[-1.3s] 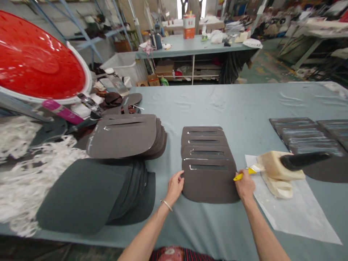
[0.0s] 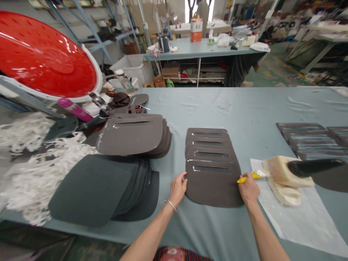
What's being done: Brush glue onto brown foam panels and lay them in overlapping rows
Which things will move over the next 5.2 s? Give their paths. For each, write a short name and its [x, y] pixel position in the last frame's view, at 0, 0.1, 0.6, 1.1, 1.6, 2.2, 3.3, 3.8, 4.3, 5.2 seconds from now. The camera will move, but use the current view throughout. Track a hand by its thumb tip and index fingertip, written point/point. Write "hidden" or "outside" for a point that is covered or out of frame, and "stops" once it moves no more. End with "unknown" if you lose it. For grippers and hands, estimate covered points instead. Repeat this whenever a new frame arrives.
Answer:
yellow-handled glue brush: [251, 176] [251, 176] [251, 177] [250, 178] [249, 171] [248, 174] [250, 196] [255, 189] [181, 150] [76, 123]
brown slotted foam panel: [213, 183] [213, 183] [215, 183] [216, 184] [217, 185] [134, 159] stops
dark green fabric panel: [91, 188] [91, 188] [91, 188] [91, 188] [91, 188] [91, 188] [213, 205] [215, 204] hidden hidden
left hand: [186, 180]/[187, 173] [186, 180]/[186, 173] [186, 179]/[186, 173] [187, 179]/[186, 174] [189, 177]/[190, 169] [168, 176]/[165, 167] [197, 216]/[200, 201] [199, 210]/[201, 196] [129, 154]/[127, 142] [107, 147]/[108, 137]
right hand: [241, 176]/[244, 177] [241, 176]/[244, 177] [242, 177]/[244, 176] [244, 178]/[245, 177] [240, 172]/[242, 171] [235, 172]/[240, 172] [240, 198]/[242, 195] [240, 188]/[244, 187] [168, 152]/[178, 141] [71, 120]/[80, 122]

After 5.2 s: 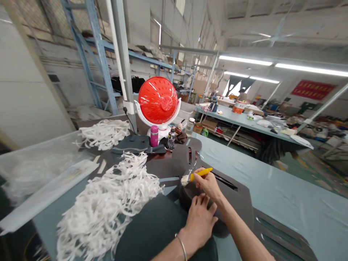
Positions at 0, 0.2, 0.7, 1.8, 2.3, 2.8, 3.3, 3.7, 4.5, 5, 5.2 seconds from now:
yellow-handled glue brush: [197, 175] [211, 159] [272, 191] [255, 218] [285, 252] [239, 191] [240, 183] [268, 217] [307, 256] outside outside
brown slotted foam panel: [220, 197] [220, 197] [220, 197] [220, 197] [220, 197] [220, 197] [220, 197] [220, 197] [249, 211] outside outside
left hand: [219, 219]/[217, 203] [217, 216]/[217, 203] [218, 215]/[221, 204] [208, 190]/[212, 185] [204, 191]/[206, 187] [205, 193]/[205, 186] [204, 193]/[205, 186] [227, 206]/[232, 200] [286, 230]/[274, 224] outside outside
right hand: [198, 172]/[196, 172] [206, 157]/[205, 158] [268, 189]/[265, 190] [249, 212]/[246, 215] [273, 237]/[274, 241] [236, 186]/[234, 188] [239, 180]/[236, 181] [263, 211]/[260, 205] [301, 253]/[288, 239] outside outside

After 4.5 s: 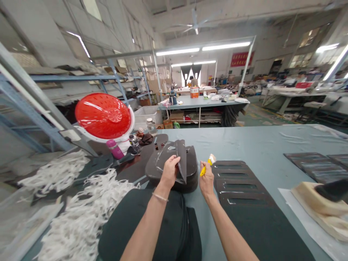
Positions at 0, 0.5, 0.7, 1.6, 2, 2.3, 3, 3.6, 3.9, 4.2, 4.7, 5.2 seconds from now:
yellow-handled glue brush: [207, 165] [277, 200] [316, 227] [304, 221] [303, 221] [302, 222] [302, 222] [298, 217] [308, 218] [309, 226] [232, 227] [311, 249]
brown slotted foam panel: [180, 161] [247, 212] [280, 233] [284, 234] [283, 231] [287, 231] [296, 228] [296, 227] [301, 219] stops
dark green fabric panel: [139, 225] [139, 225] [139, 225] [139, 225] [139, 225] [139, 225] [139, 225] [139, 225] [139, 225] [141, 226] [190, 244] outside
left hand: [182, 157]/[181, 158] [221, 195]/[224, 193] [237, 217]/[235, 220] [238, 228]/[233, 220] [237, 226]/[232, 218] [239, 228]/[234, 220] [241, 228]/[235, 220] [237, 228]/[234, 219] [225, 223]/[220, 212] [186, 228]/[177, 223] [211, 224]/[208, 218] outside
right hand: [203, 165]/[201, 163] [270, 197]/[270, 196] [297, 223]/[304, 225] [293, 224]/[294, 223] [291, 224]/[294, 223] [293, 224]/[294, 223] [293, 224]/[294, 223] [289, 221]/[290, 219] [296, 223]/[297, 218] [294, 227]/[294, 223] [231, 249]/[227, 236] [300, 259]/[300, 252]

